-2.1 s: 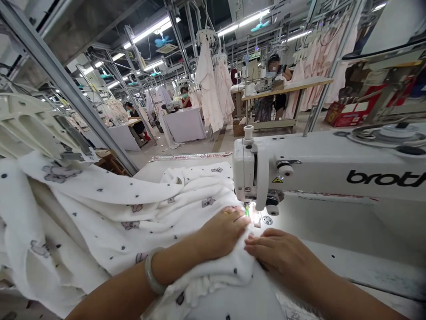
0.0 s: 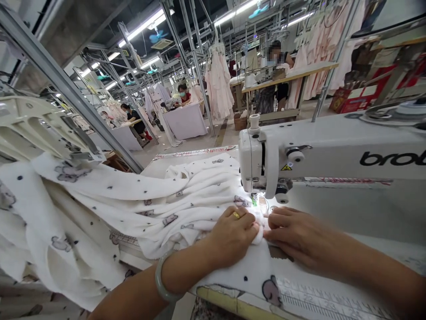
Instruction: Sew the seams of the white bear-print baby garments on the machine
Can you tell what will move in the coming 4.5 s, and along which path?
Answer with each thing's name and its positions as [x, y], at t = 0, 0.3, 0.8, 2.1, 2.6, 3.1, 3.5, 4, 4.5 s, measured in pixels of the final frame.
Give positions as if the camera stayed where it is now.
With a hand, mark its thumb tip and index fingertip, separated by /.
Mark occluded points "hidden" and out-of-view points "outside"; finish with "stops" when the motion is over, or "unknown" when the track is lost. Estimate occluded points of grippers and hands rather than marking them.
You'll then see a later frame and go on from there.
white bear-print garment: [186, 213] [188, 212] [189, 201] [183, 200] [179, 200] [181, 201] stops
left hand: [251, 229]/[256, 229] [246, 232]/[258, 231] [245, 214]/[255, 214] [243, 233]/[253, 222] [239, 220]/[240, 223] [234, 226]/[243, 222] [254, 234]/[253, 236] [252, 230]/[252, 229] [255, 226]/[250, 232]
right hand: [272, 238]/[275, 251] [269, 234]/[257, 229] [267, 222]/[256, 211] [271, 263]/[254, 252] [270, 265]/[255, 263] [273, 270]/[259, 268] [272, 269]/[271, 277] [272, 259]/[258, 255] [270, 242]/[276, 251]

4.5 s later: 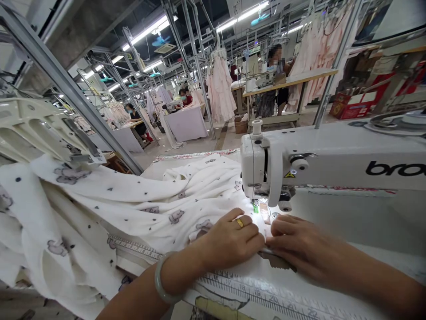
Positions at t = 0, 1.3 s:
left hand: [257, 233]/[251, 240] [256, 233]/[257, 233]
right hand: [273, 250]/[279, 261] [272, 242]/[270, 247]

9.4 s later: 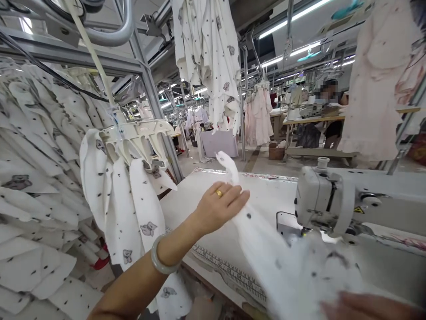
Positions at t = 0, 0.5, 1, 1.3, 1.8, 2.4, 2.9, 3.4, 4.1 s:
small white bear-print fabric piece: [286, 262] [248, 255] [254, 246] [260, 243] [259, 235] [259, 236] [257, 230] [258, 230] [249, 227]
left hand: [233, 200]/[248, 197] [251, 213]/[262, 218] [286, 270]/[302, 267] [293, 264]/[307, 263] [292, 249]/[308, 251] [293, 257]/[310, 260] [289, 245]/[309, 253] [294, 257]/[311, 265] [287, 239]/[304, 246]

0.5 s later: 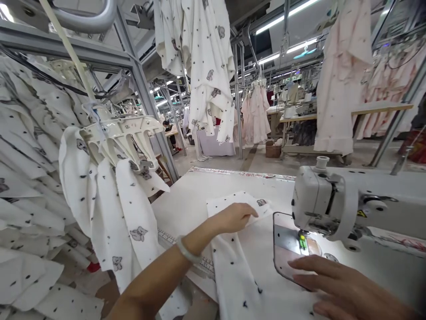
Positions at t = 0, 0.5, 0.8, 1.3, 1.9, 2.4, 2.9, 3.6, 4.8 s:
small white bear-print fabric piece: [243, 258] [249, 249] [255, 245] [254, 237] [254, 237] [252, 231] [253, 231] [244, 228] [256, 280]
left hand: [246, 214]/[258, 218] [282, 274]/[299, 270] [290, 268]/[304, 265] [289, 251]/[305, 253] [289, 259]/[307, 262] [285, 247]/[305, 255] [290, 259]/[308, 267] [283, 239]/[300, 246] [295, 273]/[284, 260]

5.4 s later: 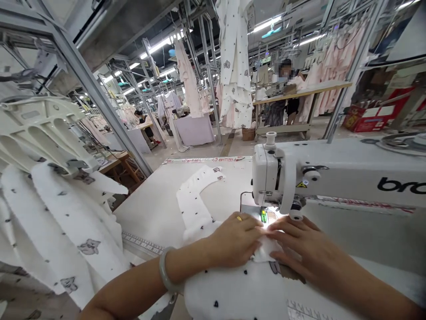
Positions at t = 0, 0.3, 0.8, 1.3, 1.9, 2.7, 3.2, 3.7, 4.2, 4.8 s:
small white bear-print fabric piece: [230, 267] [229, 257] [229, 251] [229, 242] [228, 239] [229, 232] [227, 233] [205, 244] [235, 257] [230, 259]
left hand: [258, 239]/[265, 232] [252, 238]/[264, 231] [251, 231]/[264, 227] [250, 228]/[263, 225] [255, 230]/[263, 226] [245, 221]/[261, 217] [239, 206]/[246, 204] [184, 245]/[176, 253] [242, 254]/[237, 229] [259, 281]/[264, 239]
right hand: [272, 247]/[266, 237] [275, 241]/[266, 237] [272, 239]/[264, 236] [275, 240]/[264, 233] [276, 237]/[269, 235] [274, 238]/[268, 234] [278, 235]/[271, 231] [266, 305]/[239, 252] [272, 260]/[262, 249] [273, 250]/[263, 238]

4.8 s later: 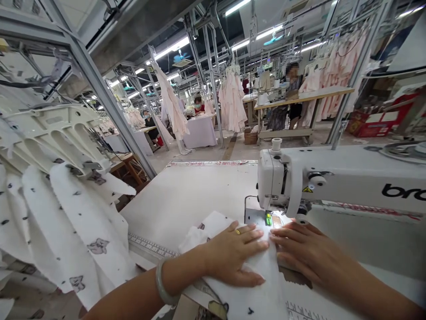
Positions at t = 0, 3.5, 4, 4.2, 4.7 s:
white bear-print garment: [83, 233] [190, 260] [192, 250] [194, 250] [205, 244]
left hand: [266, 285]/[271, 243] [226, 191]/[223, 195] [259, 234]/[251, 233] [256, 219]/[250, 225] [261, 217]/[262, 215]

